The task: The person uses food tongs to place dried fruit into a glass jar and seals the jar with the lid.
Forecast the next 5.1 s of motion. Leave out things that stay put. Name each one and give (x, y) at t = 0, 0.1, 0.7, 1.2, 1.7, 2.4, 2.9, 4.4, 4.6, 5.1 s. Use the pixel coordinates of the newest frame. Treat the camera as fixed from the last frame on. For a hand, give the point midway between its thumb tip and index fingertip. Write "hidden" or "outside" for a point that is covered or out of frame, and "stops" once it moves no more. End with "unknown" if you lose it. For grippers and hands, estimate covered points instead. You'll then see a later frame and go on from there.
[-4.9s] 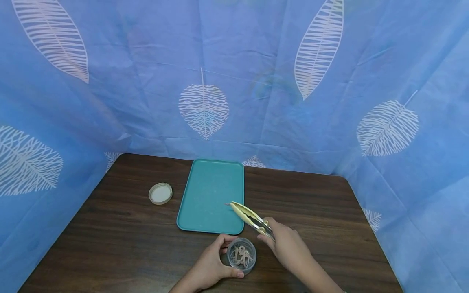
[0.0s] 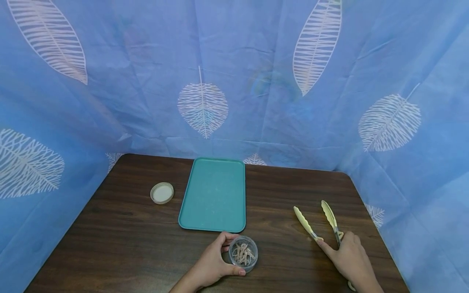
left hand: (249, 252) (249, 252) (249, 253) (248, 253) (249, 253) (249, 252) (249, 253) (209, 227) (200, 219) (176, 195)
right hand: (334, 243) (335, 243) (333, 229) (299, 234) (268, 241) (248, 250) stops

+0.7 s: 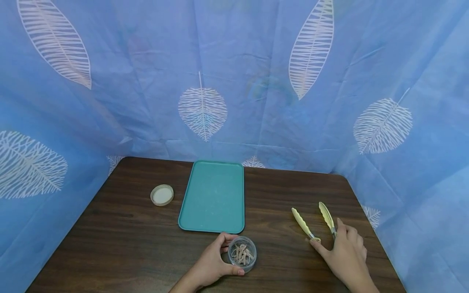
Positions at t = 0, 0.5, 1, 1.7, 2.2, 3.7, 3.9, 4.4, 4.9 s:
left hand: (247, 252) (247, 253) (247, 253) (248, 252) (247, 252) (208, 228) (199, 220) (176, 196) (167, 190)
right hand: (330, 229) (297, 234) (266, 241) (246, 249) stops

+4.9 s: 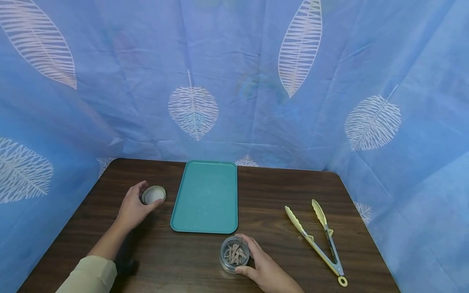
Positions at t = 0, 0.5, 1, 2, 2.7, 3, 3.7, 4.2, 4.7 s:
cream jar lid: (154, 195) (154, 196) (155, 195) (153, 194) (156, 194) (159, 200) (170, 218) (179, 230) (190, 242)
left hand: (159, 191) (159, 194) (159, 194) (158, 193) (162, 193) (164, 198) (175, 214) (185, 226) (196, 241)

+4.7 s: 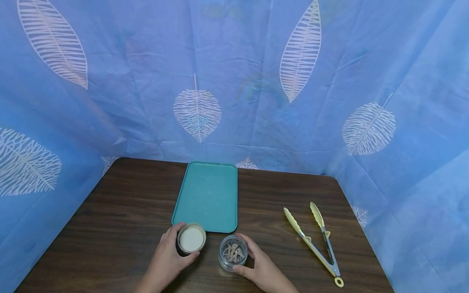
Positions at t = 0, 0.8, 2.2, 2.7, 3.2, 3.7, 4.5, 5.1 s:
glass jar: (233, 253) (234, 254) (237, 260) (239, 262) (240, 262) (241, 265) (240, 268) (237, 269)
cream jar lid: (191, 239) (202, 246) (217, 252) (224, 255) (225, 255) (227, 260) (226, 265) (222, 265)
left hand: (197, 238) (209, 247) (224, 247) (231, 248) (233, 250) (234, 255) (233, 268) (229, 248)
right hand: (240, 247) (238, 253) (239, 258) (236, 258) (236, 258) (237, 259) (240, 259) (234, 263)

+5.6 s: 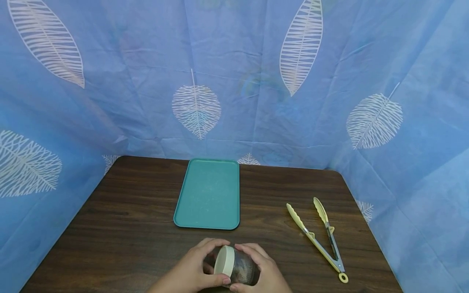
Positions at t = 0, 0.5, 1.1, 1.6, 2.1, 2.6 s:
cream jar lid: (224, 264) (226, 269) (227, 263) (231, 261) (236, 258) (238, 257)
right hand: (237, 263) (239, 267) (242, 261) (245, 256) stops

